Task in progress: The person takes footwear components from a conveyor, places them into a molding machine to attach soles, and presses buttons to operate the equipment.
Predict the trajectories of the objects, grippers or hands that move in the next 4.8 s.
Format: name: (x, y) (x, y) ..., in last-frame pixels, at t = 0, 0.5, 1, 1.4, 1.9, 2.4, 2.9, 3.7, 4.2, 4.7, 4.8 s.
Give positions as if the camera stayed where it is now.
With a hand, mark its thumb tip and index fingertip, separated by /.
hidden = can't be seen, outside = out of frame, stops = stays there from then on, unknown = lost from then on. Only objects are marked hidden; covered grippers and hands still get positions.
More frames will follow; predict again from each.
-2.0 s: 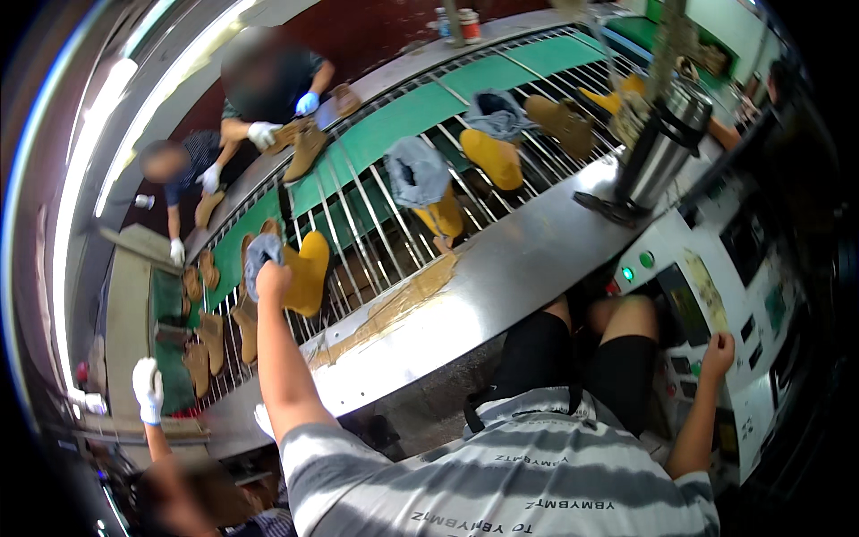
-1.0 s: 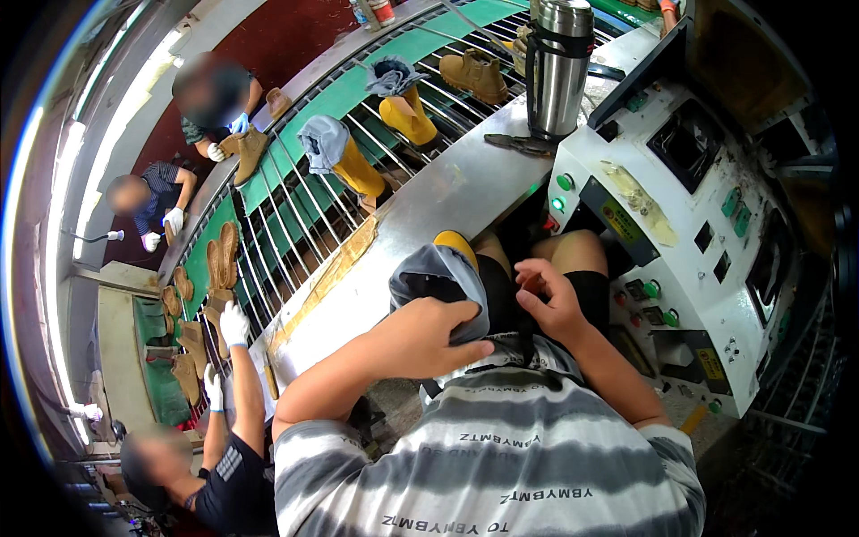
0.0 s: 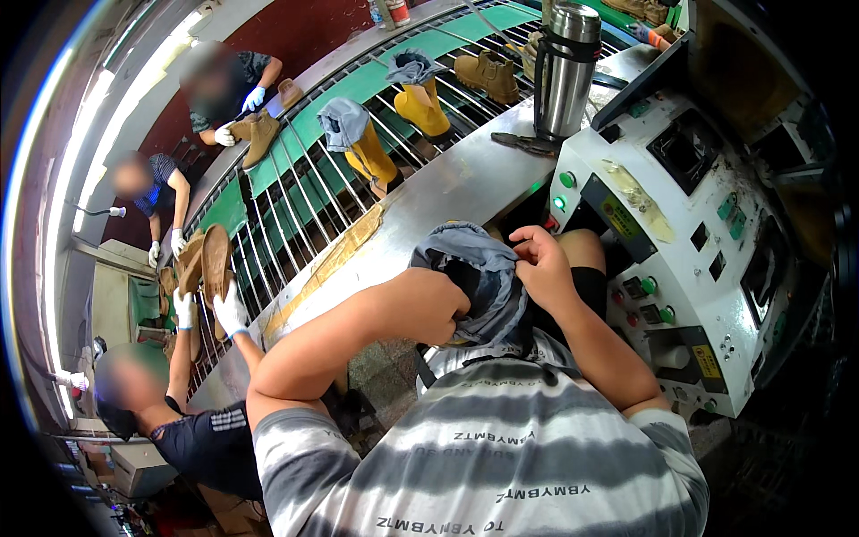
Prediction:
yellow rubber boot with grey cuff: (470, 279) (460, 280) (455, 281) (446, 280) (448, 287) (432, 287) (448, 299) (454, 301) (399, 276) (615, 204) (678, 220)
left hand: (439, 318)/(445, 318) (438, 319)/(452, 312) (429, 322)/(423, 317) (420, 380)/(414, 369) (415, 327)/(400, 308) (371, 268)/(378, 270) (410, 346)/(424, 324) (462, 351)/(447, 323) (397, 299)/(391, 278) (603, 247)/(606, 208) (665, 249)/(673, 229)
right hand: (518, 267)/(509, 239) (496, 281)/(492, 259) (486, 263)/(476, 245) (475, 212)/(466, 208) (484, 271)/(470, 236) (466, 228)/(457, 211) (466, 245)/(463, 241) (470, 332)/(475, 293) (467, 284)/(458, 296) (684, 250)/(666, 224) (740, 268)/(736, 248)

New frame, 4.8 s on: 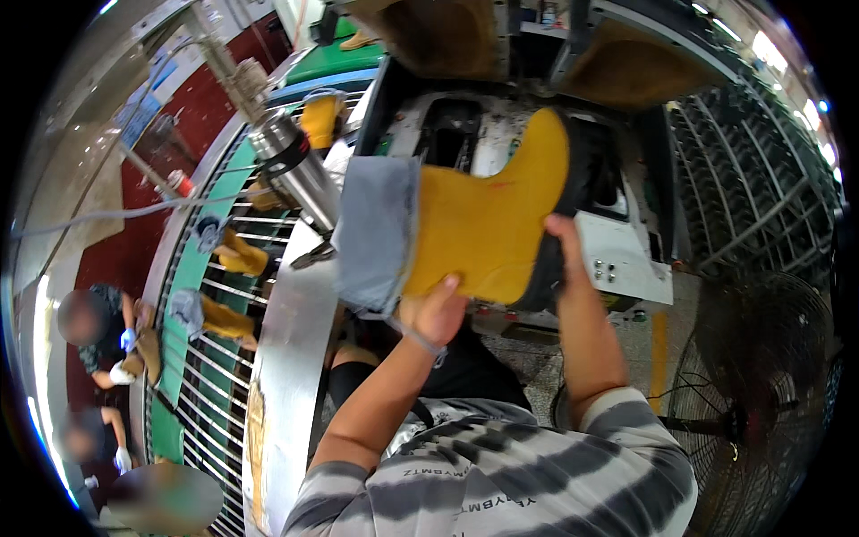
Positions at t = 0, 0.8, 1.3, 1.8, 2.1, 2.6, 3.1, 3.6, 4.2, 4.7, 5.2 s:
yellow rubber boot with grey cuff: (463, 228) (646, 155) (637, 156) (622, 156) (629, 154) (609, 177) (608, 161) (608, 173) (608, 173) hidden hidden
tan ankle boot: (148, 353) (148, 353) (148, 353) (148, 353) (148, 353) (148, 353) (148, 353) (148, 353) (148, 353) (148, 353) (173, 402)
left hand: (449, 280)/(453, 249) (616, 185)/(636, 183) (613, 187)/(636, 195) (611, 235)/(606, 237) (610, 239)/(606, 239) (612, 234)/(607, 234) (611, 238)/(606, 239) (522, 320)/(523, 316) (340, 344)/(344, 342) (236, 425)/(235, 425) (184, 404)/(181, 411)
right hand: (545, 220)/(536, 200) (633, 99)/(655, 72) (625, 104)/(646, 77) (621, 95)/(636, 78) (617, 109)/(639, 85) (595, 158)/(616, 133) (603, 169)/(616, 159) (645, 327)/(635, 334) (421, 340)/(425, 340) (274, 387)/(278, 383) (278, 395)/(282, 392)

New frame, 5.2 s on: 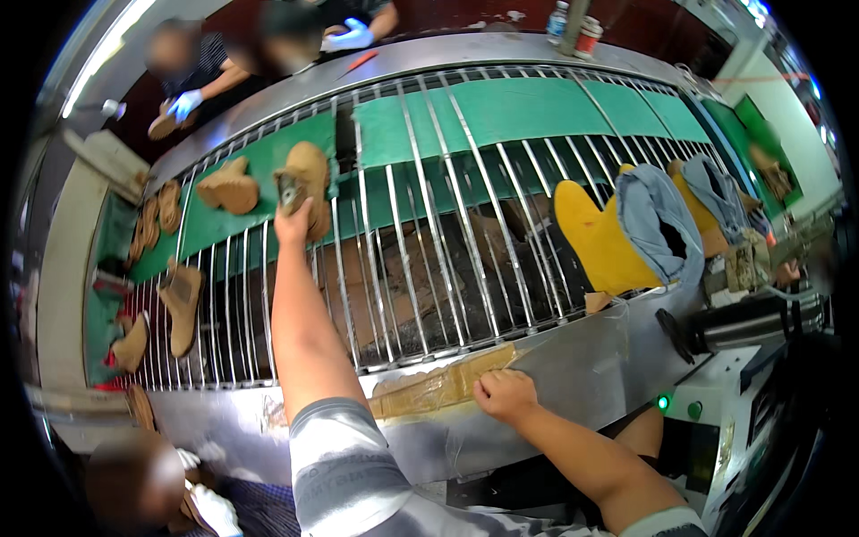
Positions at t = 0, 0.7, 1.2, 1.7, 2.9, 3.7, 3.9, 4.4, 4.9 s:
tan ankle boot: (303, 185) (656, 495) (761, 423) (769, 393) (798, 431) hidden hidden hidden hidden
left hand: (311, 197)/(294, 193) (510, 450)/(523, 406) (647, 387)/(645, 387) (625, 363)/(617, 364) (624, 362)/(618, 361) (634, 365)/(632, 363) (610, 354)/(607, 355) (610, 365)/(605, 365) (611, 369)/(605, 369)
right hand: (479, 384)/(489, 388) (572, 434)/(598, 372) (767, 448)/(786, 436) (783, 384)/(792, 386) (751, 418)/(764, 413) (704, 502)/(708, 499) stops

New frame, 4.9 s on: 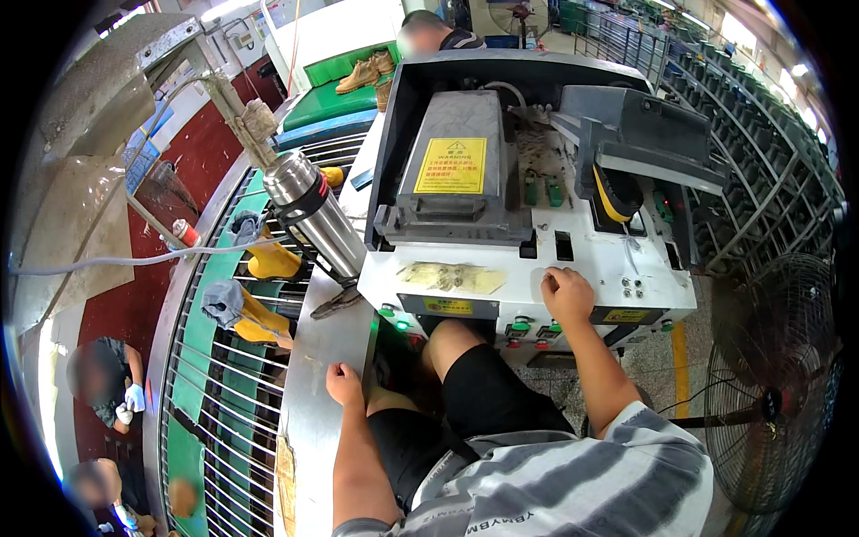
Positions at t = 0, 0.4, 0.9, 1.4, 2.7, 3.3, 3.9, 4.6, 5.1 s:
yellow rubber boot with grey cuff: (616, 192) (616, 192) (616, 192) (616, 192) (610, 169) (631, 155) (634, 261) (270, 462) (208, 386)
left hand: (342, 365)/(344, 368) (341, 366)/(343, 369) (342, 367)/(344, 370) (343, 368)/(345, 371) (342, 373)/(345, 376) (343, 375)/(345, 378) (439, 392)/(438, 388) (280, 477)/(277, 449) (232, 377)/(227, 379)
right hand: (548, 280)/(550, 274) (548, 280)/(550, 274) (549, 280)/(551, 274) (551, 279)/(551, 273) (608, 182)/(628, 158) (644, 135)/(663, 108) (725, 302)/(710, 254) (353, 432)/(339, 424) (464, 396)/(455, 393)

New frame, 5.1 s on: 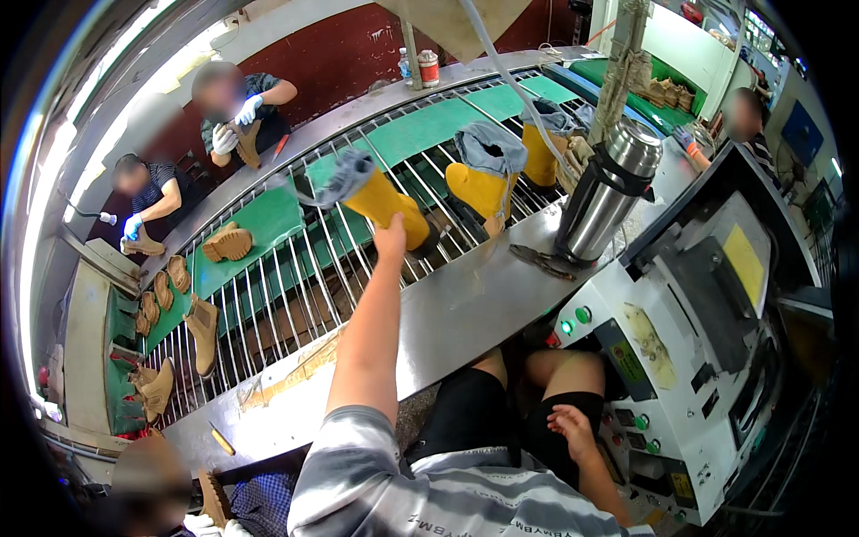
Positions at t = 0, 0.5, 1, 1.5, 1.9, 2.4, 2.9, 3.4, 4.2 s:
yellow rubber boot with grey cuff: (380, 201) (447, 197) stops
tan ankle boot: (227, 243) (227, 243) (227, 243) (232, 237) (236, 241) (373, 362) (523, 453) (728, 471) (772, 400)
left hand: (407, 214)/(398, 210) (389, 281)/(380, 270) (269, 237)/(243, 251) (258, 225)/(233, 244) (244, 260)/(234, 262) (346, 424)/(361, 392) (497, 368)/(497, 343) (573, 365)/(574, 363) (435, 334)/(437, 336)
right hand: (559, 418)/(554, 409) (465, 337)/(464, 334) (401, 306)/(408, 307) (403, 314)/(407, 314) (394, 314)/(402, 315) (412, 284)/(383, 301) (545, 420)/(516, 425) (711, 484)/(723, 456) (762, 389)/(780, 392)

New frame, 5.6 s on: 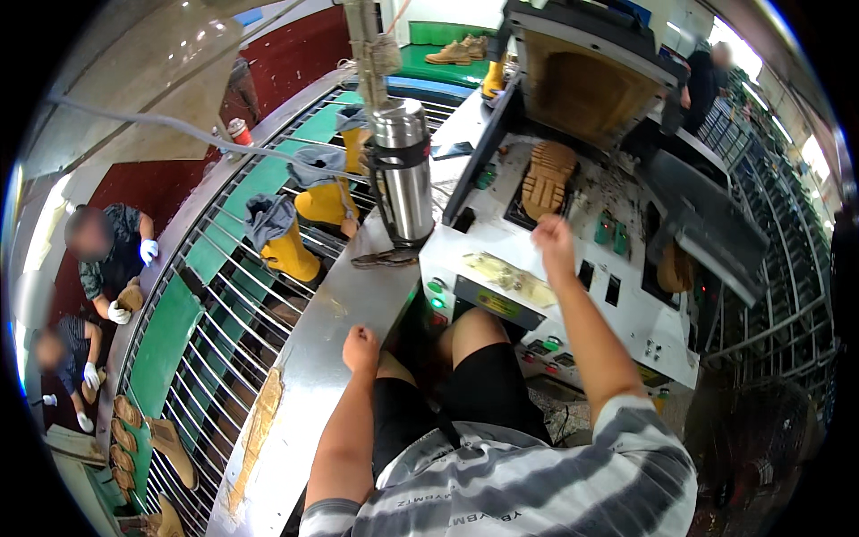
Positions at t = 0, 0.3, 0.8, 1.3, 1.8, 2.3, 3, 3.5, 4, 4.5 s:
tan ankle boot: (546, 179) (542, 181) (569, 161) (339, 330) (247, 321) (250, 311) stops
tan ankle boot: (130, 295) (130, 295) (130, 295) (130, 295) (130, 295) (130, 295) (193, 288) (185, 354) (239, 444) (419, 414)
left hand: (369, 328)/(368, 332) (365, 340)/(362, 343) (378, 329)/(372, 322) (301, 376)/(310, 345) (248, 320)/(232, 326) (256, 316)/(232, 305) (188, 280)/(194, 281) (170, 331)/(169, 343) (303, 388)/(287, 409) (384, 396)/(377, 387)
right hand: (536, 232)/(540, 224) (520, 182)/(558, 165) (601, 143)/(590, 142) (433, 396)/(421, 384) (404, 404)/(399, 399) (336, 343)/(337, 339) (331, 346)/(333, 343) (320, 332)/(326, 329) (368, 368)/(331, 388) (452, 356)/(443, 312)

